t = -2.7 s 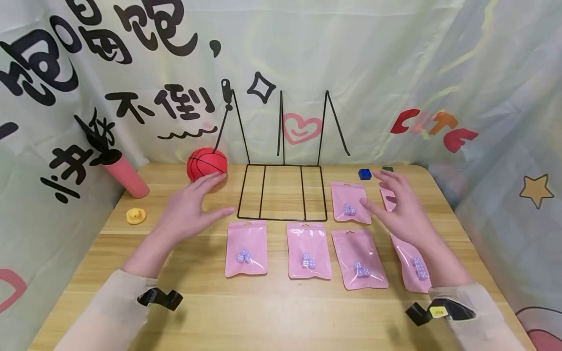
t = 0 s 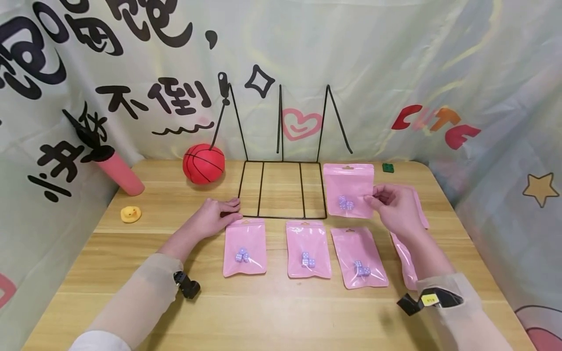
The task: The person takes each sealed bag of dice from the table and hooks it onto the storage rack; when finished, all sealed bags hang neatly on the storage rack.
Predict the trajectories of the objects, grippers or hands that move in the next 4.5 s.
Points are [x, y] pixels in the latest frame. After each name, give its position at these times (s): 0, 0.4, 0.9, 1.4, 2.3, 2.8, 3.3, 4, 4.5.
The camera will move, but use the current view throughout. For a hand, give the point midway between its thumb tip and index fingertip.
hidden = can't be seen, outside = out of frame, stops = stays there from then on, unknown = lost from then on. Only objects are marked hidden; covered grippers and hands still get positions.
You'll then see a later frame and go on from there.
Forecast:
pink sealed bag of dice: [349, 190] [345, 189] [345, 174] [340, 162] [334, 136] [333, 129] stops
right hand: [372, 198] [366, 196] [366, 183] [360, 170] [355, 144] [353, 135] [357, 133] [398, 168] [420, 191]

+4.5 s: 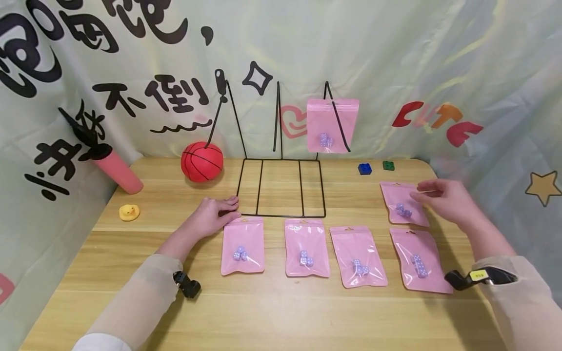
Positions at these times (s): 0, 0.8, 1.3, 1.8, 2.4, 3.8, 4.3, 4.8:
pink sealed bag of dice: [404, 204] [401, 203] [399, 202] [399, 190] [385, 182] [347, 176] [339, 166] [337, 153]
right hand: [421, 190] [427, 206] [427, 205] [426, 194] [412, 189] [367, 185] [359, 175] [355, 164]

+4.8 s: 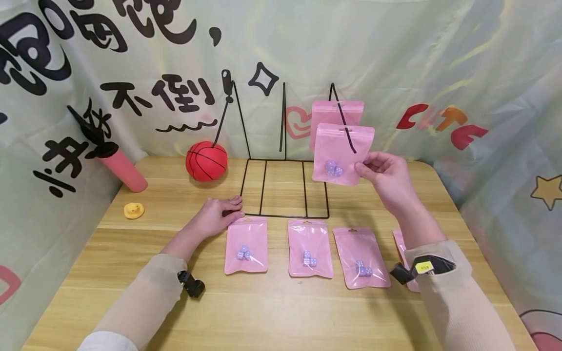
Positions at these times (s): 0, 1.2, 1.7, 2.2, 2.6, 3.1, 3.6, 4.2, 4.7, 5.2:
pink sealed bag of dice: [403, 256] [403, 256] [403, 256] [403, 256] [403, 256] [419, 260] [420, 258] [416, 238] [389, 220] [359, 208]
right hand: [360, 165] [390, 189] [411, 216] [435, 241] [440, 251] [444, 252] [439, 251] [433, 228] [406, 210] [378, 198]

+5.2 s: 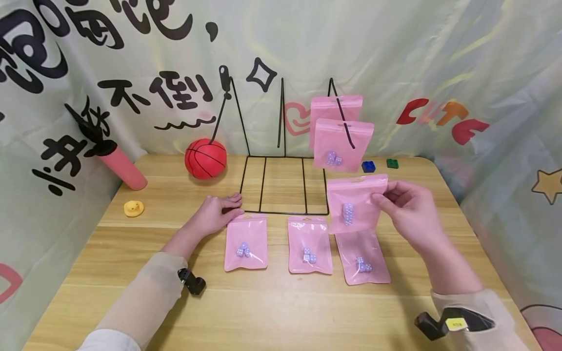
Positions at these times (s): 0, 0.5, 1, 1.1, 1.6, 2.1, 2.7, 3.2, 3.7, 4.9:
pink sealed bag of dice: [356, 204] [330, 194] [302, 186] [296, 184] [281, 171] [282, 151] [283, 133] [283, 128] stops
right hand: [377, 194] [352, 187] [327, 180] [320, 178] [305, 165] [302, 147] [300, 128] [304, 148] [322, 183] [384, 241]

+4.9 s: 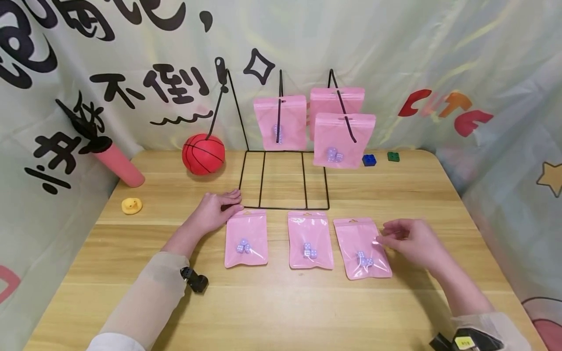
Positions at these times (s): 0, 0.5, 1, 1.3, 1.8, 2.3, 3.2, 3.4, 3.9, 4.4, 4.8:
pink sealed bag of dice: [362, 249] [362, 248] [363, 245] [363, 243] [363, 240] [357, 225] [325, 196] [312, 191] [284, 175] [281, 165] [281, 157]
right hand: [385, 237] [384, 245] [385, 243] [387, 244] [388, 243] [383, 231] [350, 203] [340, 197] [313, 182] [306, 173] [304, 163]

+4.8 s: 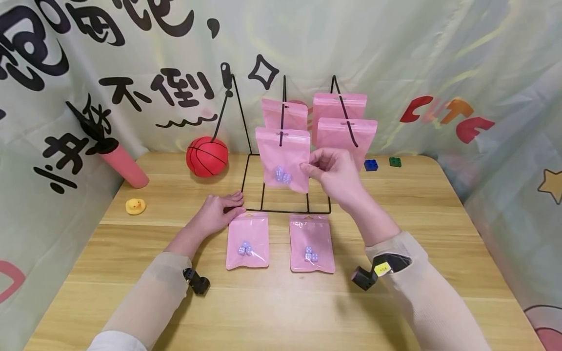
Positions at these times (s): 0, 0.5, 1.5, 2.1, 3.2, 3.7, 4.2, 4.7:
left hand: [248, 206] [248, 205] [248, 205] [248, 205] [240, 201] [224, 206] [224, 226] [234, 239]
right hand: [307, 166] [308, 160] [323, 174] [329, 202] [330, 207] stops

